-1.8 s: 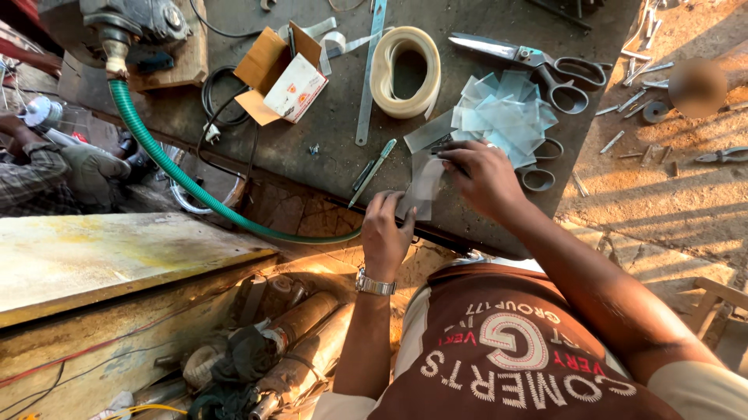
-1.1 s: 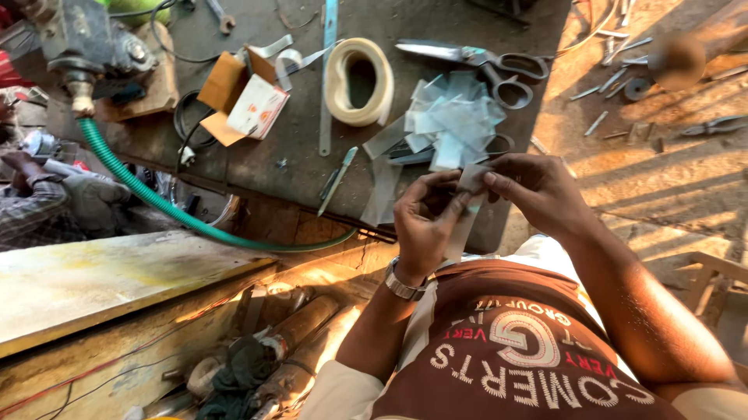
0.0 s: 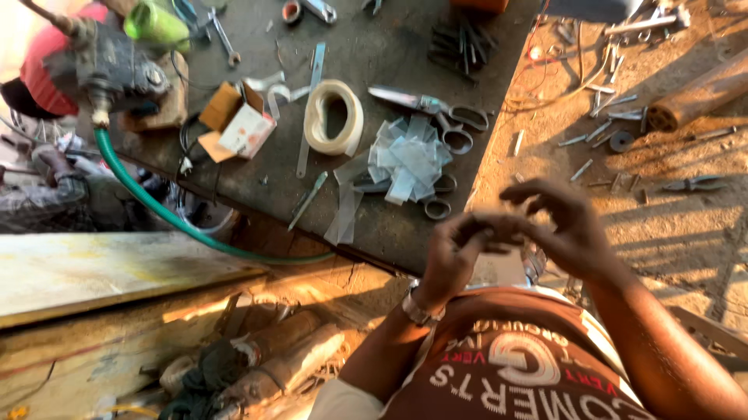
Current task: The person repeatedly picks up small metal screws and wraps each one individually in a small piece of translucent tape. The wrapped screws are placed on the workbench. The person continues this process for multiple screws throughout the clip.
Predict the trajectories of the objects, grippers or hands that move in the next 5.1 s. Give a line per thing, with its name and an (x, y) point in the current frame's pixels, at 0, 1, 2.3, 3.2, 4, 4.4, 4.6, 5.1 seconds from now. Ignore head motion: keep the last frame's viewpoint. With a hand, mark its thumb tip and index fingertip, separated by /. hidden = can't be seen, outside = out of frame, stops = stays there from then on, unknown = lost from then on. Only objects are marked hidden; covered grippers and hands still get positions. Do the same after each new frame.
translucent plastic strip: (499, 259) (515, 260) (519, 263) (512, 270) (504, 259) (509, 265) (519, 276) (514, 258)
left hand: (489, 225)/(504, 219) (499, 238)/(499, 225) (499, 237)/(496, 222) (497, 223)/(499, 215) (497, 225)/(496, 214) (493, 223)/(496, 218) (485, 220)/(494, 216) (495, 230)/(498, 215)
right hand: (507, 217)/(505, 197) (515, 242)/(513, 223) (514, 232)/(513, 227) (519, 223)/(518, 218) (515, 225)/(512, 217) (521, 221)/(515, 218) (526, 218)/(515, 217) (531, 216)/(520, 213)

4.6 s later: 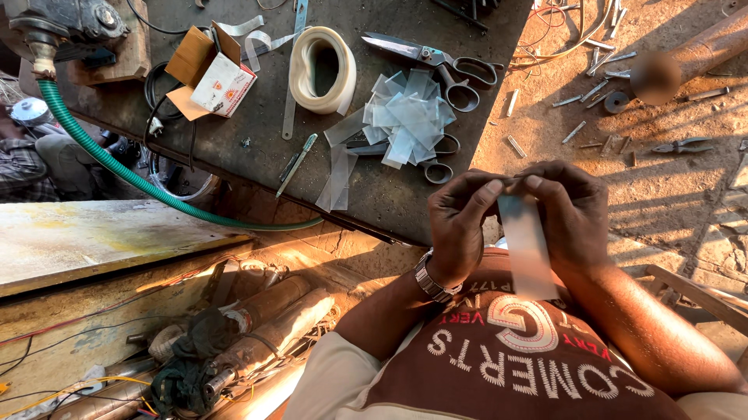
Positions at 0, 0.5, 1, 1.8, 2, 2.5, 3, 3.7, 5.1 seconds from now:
translucent plastic strip: (526, 243) (521, 224) (511, 225) (515, 231) (516, 227) (524, 223) (519, 248) (517, 230) (512, 233)
left hand: (493, 185)/(502, 181) (505, 196)/(507, 180) (502, 189)/(502, 182) (508, 191)/(507, 187) (517, 202)/(516, 195) (516, 214)/(514, 208) (509, 214)/(509, 202) (507, 207)/(507, 201) (519, 212)/(521, 199)
right hand: (535, 183)/(523, 181) (540, 180)/(528, 177) (528, 187)/(519, 178) (521, 194)/(519, 183) (529, 200)/(527, 189) (543, 185)/(546, 183) (531, 210)/(529, 200) (528, 210)/(526, 200) (537, 205)/(539, 191)

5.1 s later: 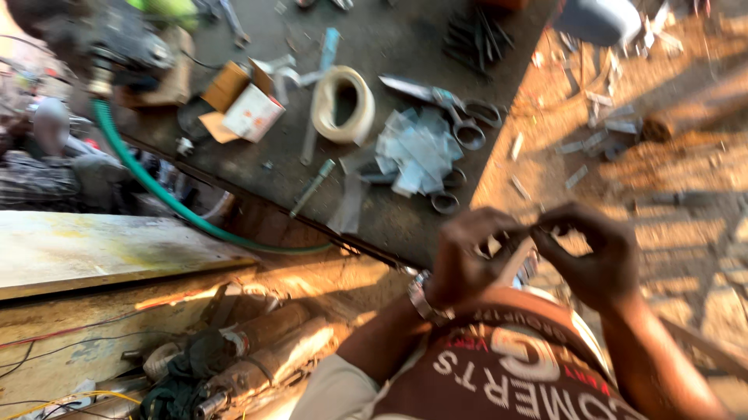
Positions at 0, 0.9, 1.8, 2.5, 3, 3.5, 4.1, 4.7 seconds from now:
translucent plastic strip: (514, 261) hidden (485, 225) (513, 250) (516, 259) (505, 263) (510, 270) (509, 264)
left hand: (520, 240)/(522, 228) (512, 229)/(507, 222) (478, 188)/(483, 182) (514, 220)/(517, 219) (517, 222)/(521, 217) (506, 228)/(508, 225) (511, 230)/(513, 223) (512, 230)/(512, 222)
right hand: (538, 236)/(540, 223) (525, 210)/(527, 198) (515, 210)/(517, 168) (531, 216)/(533, 206) (536, 219)/(532, 216) (523, 235)/(518, 230) (525, 236)/(522, 231) (527, 234)/(526, 229)

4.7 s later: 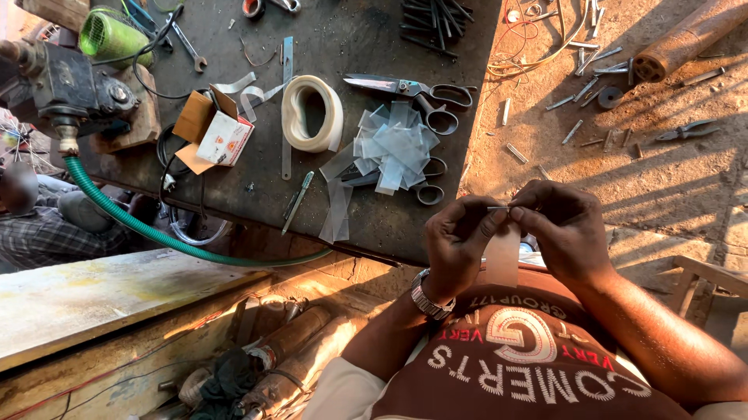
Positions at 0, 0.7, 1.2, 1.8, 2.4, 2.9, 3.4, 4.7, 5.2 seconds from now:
translucent plastic strip: (503, 249) (506, 242) (509, 246) (508, 248) (508, 254) (519, 248) (513, 251) (492, 246) (475, 250)
left hand: (500, 215)/(499, 206) (498, 210)/(502, 201) (501, 212)/(500, 208) (503, 218)/(503, 214) (494, 223)/(495, 224) (499, 228)/(501, 215) (501, 223)/(494, 222) (476, 219)/(477, 220) (450, 220)/(452, 220)
right hand: (516, 215)/(515, 210) (520, 212)/(517, 209) (528, 201)/(516, 201) (517, 218)/(515, 207) (547, 211)/(543, 201) (527, 225)/(527, 219) (512, 231)/(514, 224) (558, 198)/(557, 193) (499, 220)/(495, 215)

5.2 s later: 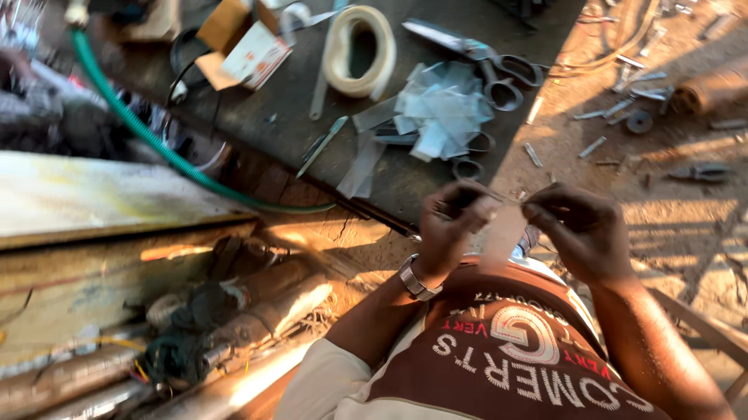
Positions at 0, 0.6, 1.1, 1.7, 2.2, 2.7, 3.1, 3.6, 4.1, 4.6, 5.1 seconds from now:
translucent plastic strip: (503, 237) (452, 120) hidden hidden hidden hidden hidden hidden hidden hidden hidden
translucent plastic strip: (365, 168) (365, 168) (368, 162) (385, 203) (434, 220) (510, 225) (544, 238) (546, 234) (548, 246) (545, 242) (541, 234)
left hand: (487, 200)/(488, 201) (379, 201)/(367, 186) (380, 205)/(370, 187) (401, 177)/(401, 165) (454, 192)/(459, 185) (522, 198)/(523, 190) (548, 202)/(547, 193) (538, 198)/(538, 194) (539, 202)/(541, 193) (533, 197)/(537, 197) (521, 190)/(531, 188)
right hand: (534, 212)/(530, 206) (454, 111)/(453, 101) (388, 139)/(395, 134) (422, 179)/(424, 167) (469, 198)/(471, 189) (536, 203)/(537, 193) (558, 202)/(563, 194) (554, 208)/(555, 193) (565, 205)/(567, 200) (562, 203)/(566, 202) (567, 196)/(564, 192)

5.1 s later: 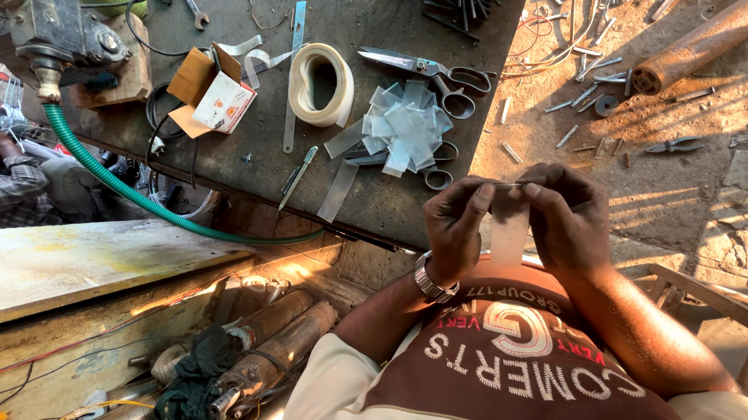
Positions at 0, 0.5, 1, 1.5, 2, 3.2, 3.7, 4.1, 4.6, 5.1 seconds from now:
translucent plastic strip: (508, 231) (507, 224) (502, 226) (502, 238) (502, 231) (499, 232) (522, 237) (497, 234) (494, 214) (467, 186)
left hand: (488, 191)/(497, 188) (500, 194)/(503, 186) (501, 191)/(501, 188) (510, 201)/(506, 196) (490, 190)/(493, 189) (495, 199)/(494, 193) (470, 184)/(471, 179) (502, 198)/(500, 192) (472, 195)/(467, 187) (442, 184)/(443, 176)
right hand: (532, 190)/(528, 187) (528, 193)/(524, 194) (522, 198)/(519, 186) (521, 200)/(526, 187) (546, 188)/(542, 180) (501, 209)/(506, 199) (543, 191)/(543, 188) (515, 209)/(514, 200) (533, 196)/(534, 191) (494, 233)/(494, 227)

